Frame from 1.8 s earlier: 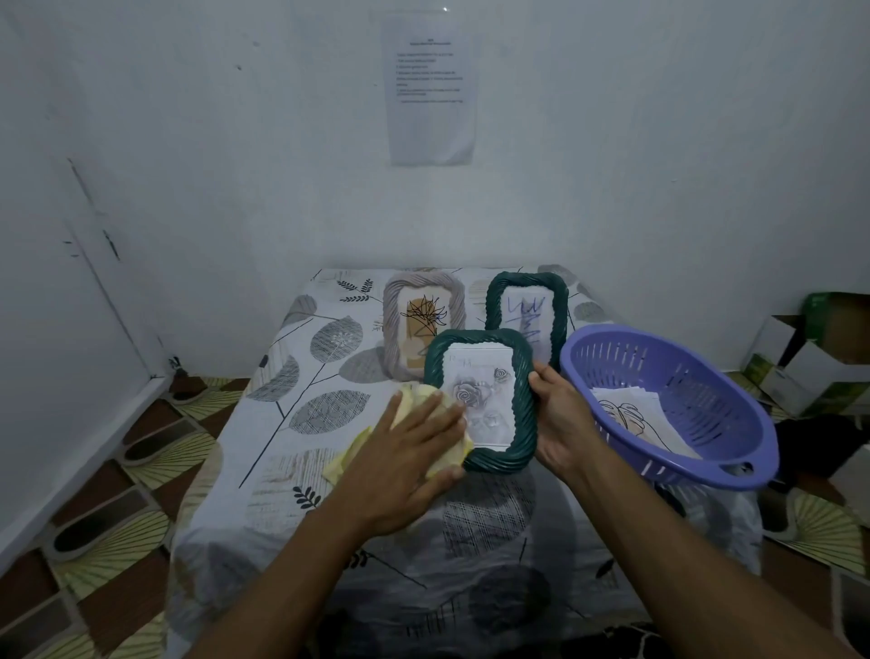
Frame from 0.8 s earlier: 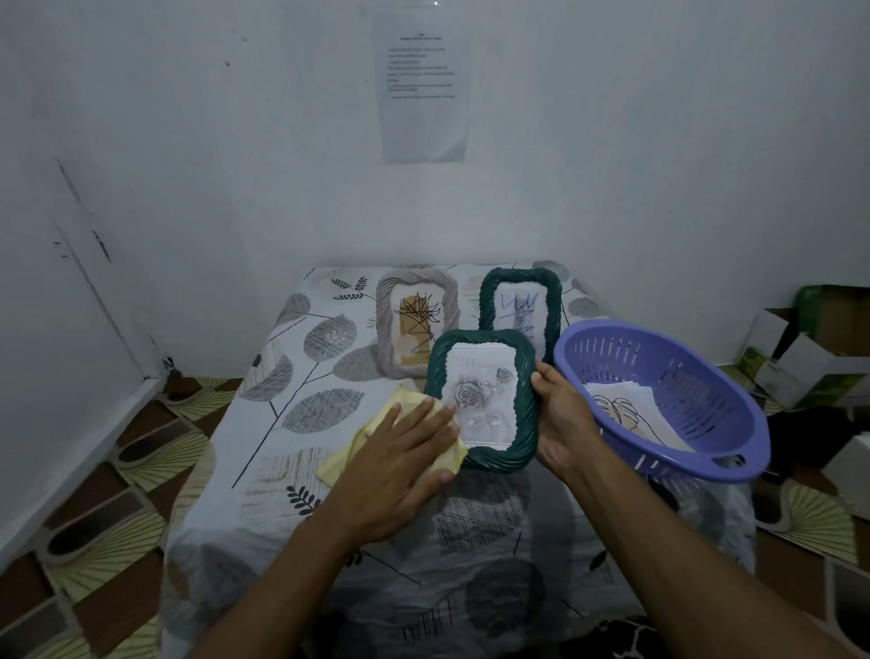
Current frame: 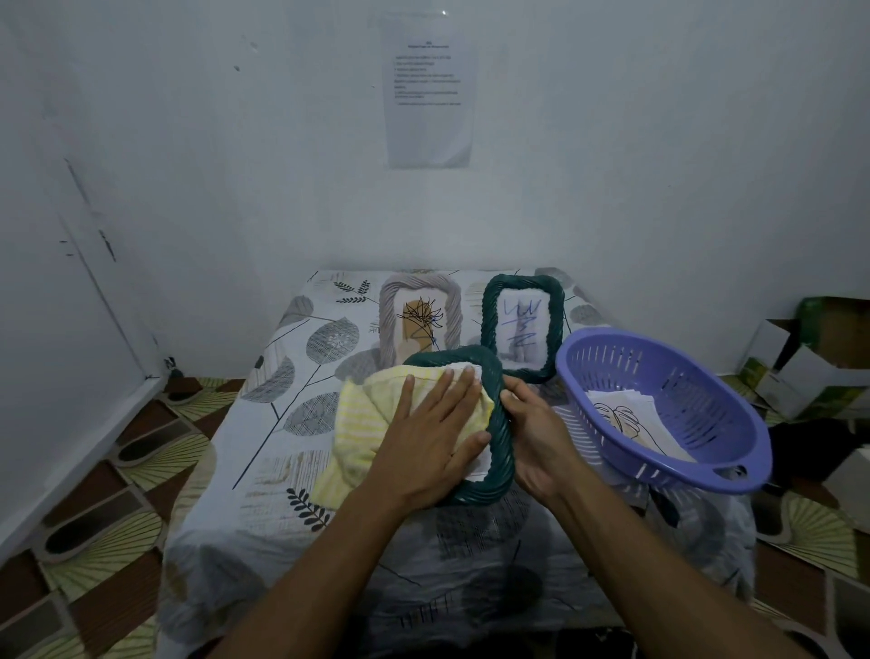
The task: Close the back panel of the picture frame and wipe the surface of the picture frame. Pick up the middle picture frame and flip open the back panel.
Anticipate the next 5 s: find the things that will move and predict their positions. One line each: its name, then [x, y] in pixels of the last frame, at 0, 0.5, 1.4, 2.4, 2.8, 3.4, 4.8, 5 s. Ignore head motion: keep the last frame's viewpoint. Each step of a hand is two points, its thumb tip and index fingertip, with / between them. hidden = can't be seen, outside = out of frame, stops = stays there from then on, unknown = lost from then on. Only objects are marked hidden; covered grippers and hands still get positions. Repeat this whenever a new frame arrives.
green picture frame with rose drawing: [459, 424] [473, 412] [409, 417] [360, 370] [333, 347] [327, 327] stops
yellow cloth: [381, 424] [373, 447] [266, 464] [285, 459] stops
left hand: [485, 430]/[480, 375] [433, 480]/[426, 420] [314, 470]/[318, 431] [318, 352]/[331, 356] [297, 326]/[310, 330] [296, 309]/[302, 303] [377, 396]/[368, 375] [404, 316]/[390, 281]
right hand: [499, 395]/[480, 383] [517, 388]/[503, 377] [457, 389]/[443, 371] [425, 364]/[408, 360] [402, 418]/[401, 413] [395, 421]/[397, 405] [471, 420]/[474, 401] [472, 417]/[473, 398]

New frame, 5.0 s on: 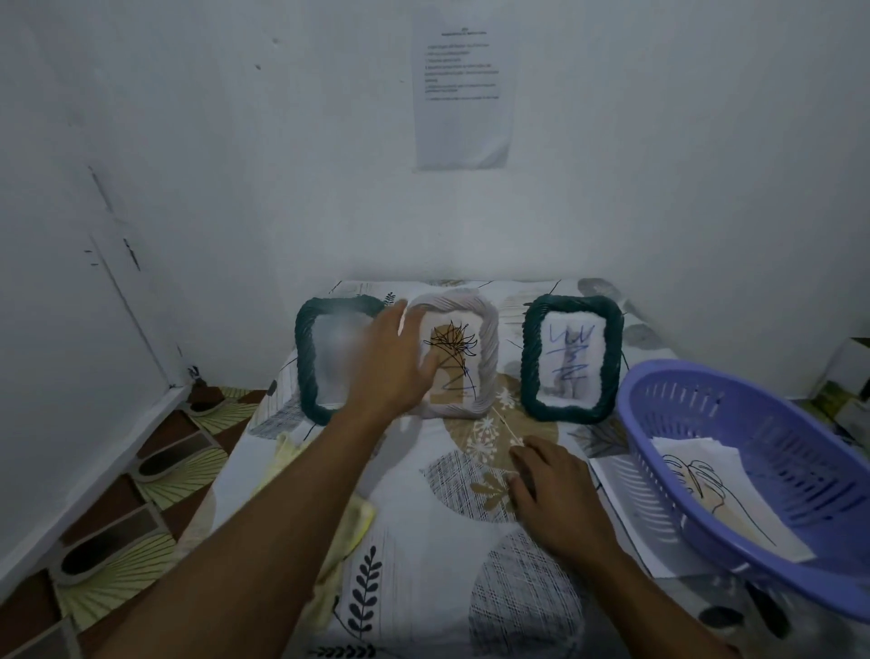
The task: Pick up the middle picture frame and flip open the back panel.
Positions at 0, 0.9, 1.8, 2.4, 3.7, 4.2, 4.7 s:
gray picture frame: [454, 353] [477, 384] [468, 477] [482, 503] [487, 518] [474, 460] [489, 442]
brown cardboard back panel: hidden hidden [468, 478] [483, 505] [487, 519] [475, 461] [489, 443]
drawing paper with ochre block and spiky plant: [454, 356] [477, 381] hidden hidden hidden hidden hidden
left hand: [434, 346]/[417, 304] [427, 347]/[432, 349] [457, 455]/[406, 407] [436, 427]/[419, 449] [431, 440]/[434, 417] [418, 461]/[421, 447] [454, 499]/[425, 425]
right hand: [512, 470]/[514, 443] [464, 432]/[476, 411] [528, 451]/[522, 423] [529, 427]/[537, 453] [547, 445]/[543, 471] [540, 450]/[534, 430] [531, 505]/[550, 422]

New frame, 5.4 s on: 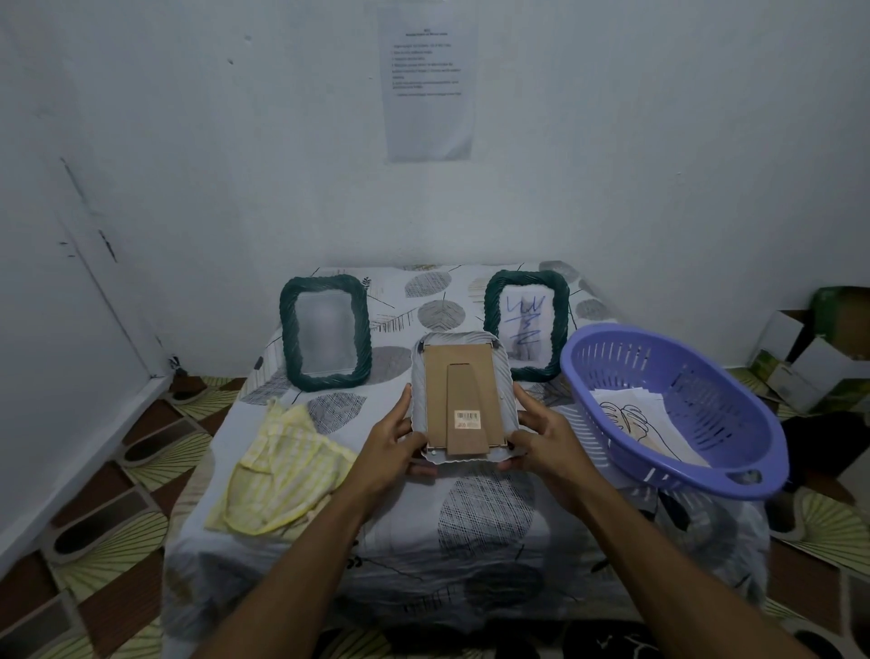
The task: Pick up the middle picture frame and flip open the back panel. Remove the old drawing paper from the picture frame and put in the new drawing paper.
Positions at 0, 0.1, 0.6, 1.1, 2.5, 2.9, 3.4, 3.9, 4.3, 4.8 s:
gray picture frame: [462, 398] [467, 401] [496, 441] [501, 441] [495, 440] [481, 439] [472, 442] [473, 443] [470, 443] [478, 447]
brown cardboard back panel: [462, 398] [467, 401] [495, 441] [499, 438] [399, 440] [397, 439] [379, 441] [369, 443] stops
left hand: [423, 433]/[409, 383] [418, 421]/[420, 383] [447, 439]/[446, 436] [494, 431]/[483, 422] [367, 434]/[370, 417] [408, 444]/[399, 424] [390, 445]/[381, 430] [451, 434]/[432, 421] [458, 444]/[437, 420] [443, 424]/[443, 408]
right hand: [507, 437]/[511, 384] [517, 430]/[514, 391] [551, 437]/[540, 445] [547, 432]/[539, 424] [530, 440]/[525, 419] [515, 427]/[517, 420] [526, 438]/[519, 418] [525, 438]/[517, 417] [526, 439]/[517, 416] [520, 425]/[510, 409]

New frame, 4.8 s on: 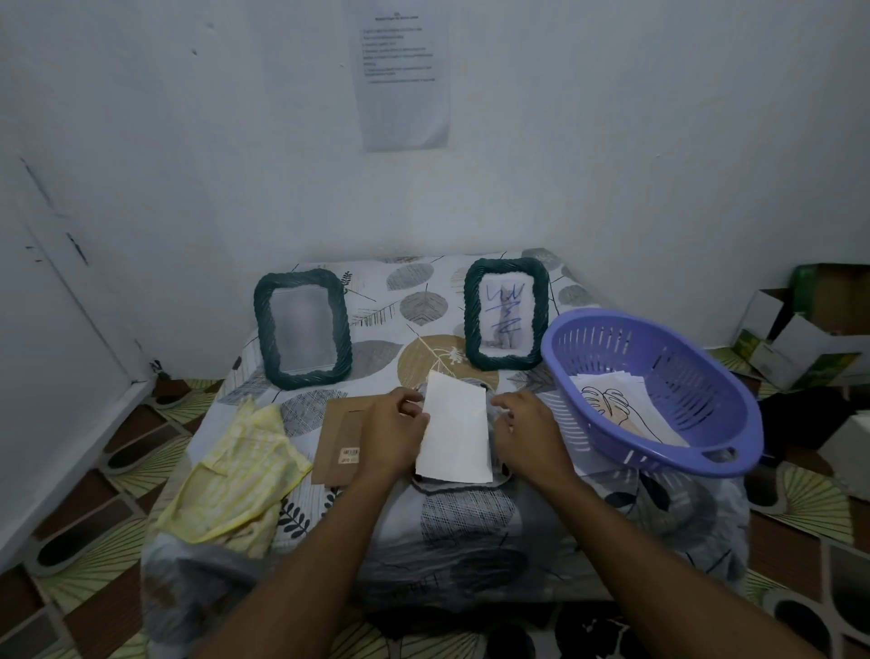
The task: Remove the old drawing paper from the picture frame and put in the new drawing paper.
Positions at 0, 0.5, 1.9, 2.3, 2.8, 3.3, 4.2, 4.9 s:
drawing paper with ochre block and spiky plant: [454, 428] [517, 408] hidden hidden hidden hidden hidden hidden
drawing paper with monstera leaf: [620, 409] hidden [615, 411] [599, 395] [621, 391] [504, 365] [457, 431] [455, 428]
left hand: [424, 416]/[424, 400] [471, 406]/[473, 394] [566, 369]/[544, 345] [567, 368]/[544, 342] [563, 361]/[548, 343] [470, 360]/[454, 333] [442, 445]/[431, 420] [433, 436]/[427, 416]
right hand: [502, 414]/[492, 398] [561, 396]/[568, 391] [594, 381]/[603, 386] [586, 409]/[606, 406] [607, 374]/[622, 387] [513, 334]/[523, 331] [478, 432]/[480, 408] [478, 431]/[478, 407]

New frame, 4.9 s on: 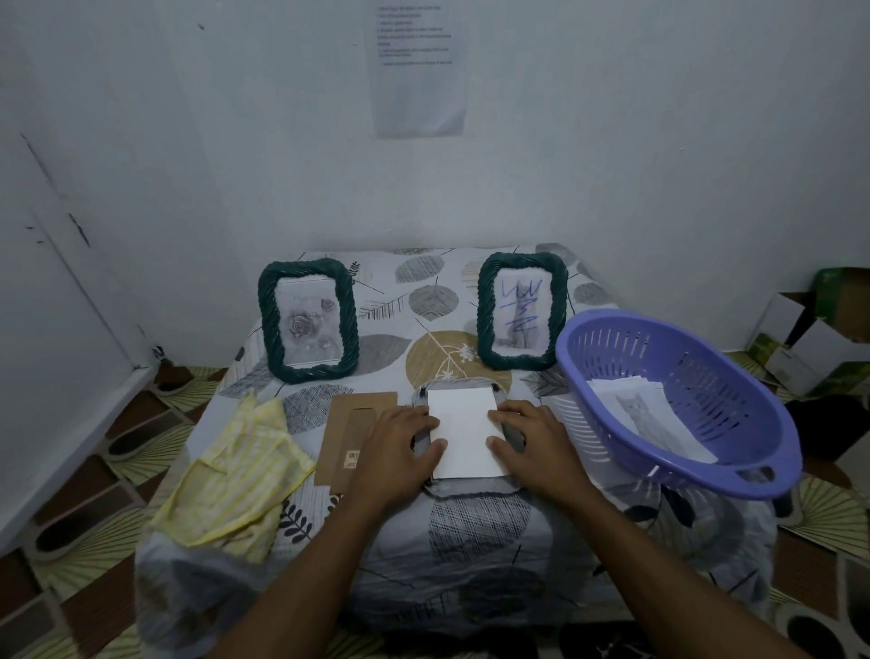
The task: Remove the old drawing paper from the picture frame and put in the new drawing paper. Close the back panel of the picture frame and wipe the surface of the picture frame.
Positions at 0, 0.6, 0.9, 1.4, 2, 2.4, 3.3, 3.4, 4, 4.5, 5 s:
brown cardboard back panel: [353, 438] [353, 438] [353, 438] [353, 438] [365, 429] [458, 404] [468, 427] [468, 426] [469, 438] stops
drawing paper with monstera leaf: [466, 432] [465, 435] [464, 434] [466, 434] [466, 434] [474, 462] hidden hidden hidden hidden hidden
left hand: [443, 440]/[437, 418] [445, 446]/[436, 419] [443, 444]/[432, 417] [434, 424]/[428, 404] [379, 420]/[356, 429] [473, 388]/[443, 385] [440, 420]/[440, 398] [440, 422]/[440, 400] [442, 430]/[443, 419] stops
right hand: [491, 435]/[490, 410] [491, 440]/[490, 414] [489, 441]/[491, 415] [488, 440]/[488, 414] [491, 436]/[491, 415] [502, 393]/[495, 385] [494, 419]/[494, 402] [493, 422]/[492, 405] [492, 429]/[495, 417] [488, 419]/[499, 391] [488, 414]/[493, 387]

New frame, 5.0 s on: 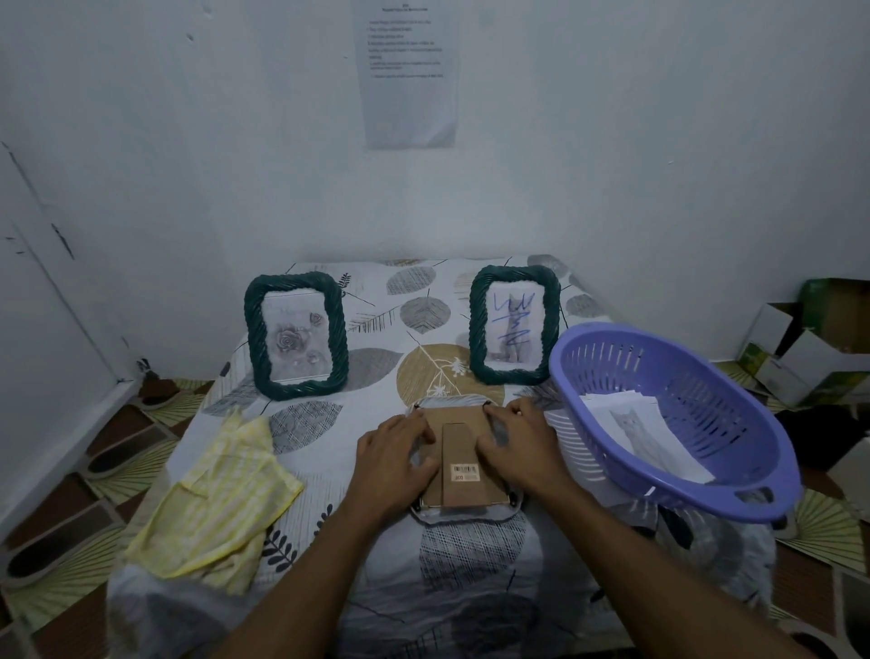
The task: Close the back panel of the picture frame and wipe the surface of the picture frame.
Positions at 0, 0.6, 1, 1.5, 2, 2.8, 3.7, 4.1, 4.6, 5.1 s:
yellow cloth: [217, 503] [217, 503] [217, 503] [217, 503] [217, 503] [217, 503] [216, 494] [216, 498] [277, 496] [300, 476]
gray picture frame: [464, 458] [442, 438] [438, 440] [438, 441] [438, 442] [433, 393] [419, 441] [408, 451] [416, 467] [420, 444]
brown cardboard back panel: [464, 455] [442, 437] [438, 440] [437, 440] [438, 442] hidden hidden hidden hidden hidden
drawing paper with monstera leaf: hidden hidden hidden hidden hidden hidden [418, 438] [407, 449] [423, 464] [432, 445]
left hand: [435, 455]/[433, 441] [414, 471]/[414, 455] [415, 484]/[414, 465] [417, 488]/[400, 479] [417, 487]/[404, 470] [445, 388]/[433, 380] [310, 499]/[283, 464] [272, 449]/[283, 437] [400, 463]/[397, 404] [425, 455]/[423, 392]
right hand: [481, 431]/[486, 402] [488, 468]/[488, 456] [478, 486]/[481, 464] [478, 488]/[475, 461] [481, 490]/[486, 449] [487, 395]/[482, 380] [459, 419]/[451, 401] [449, 421]/[438, 406] [458, 433]/[441, 418] [461, 411]/[442, 394]

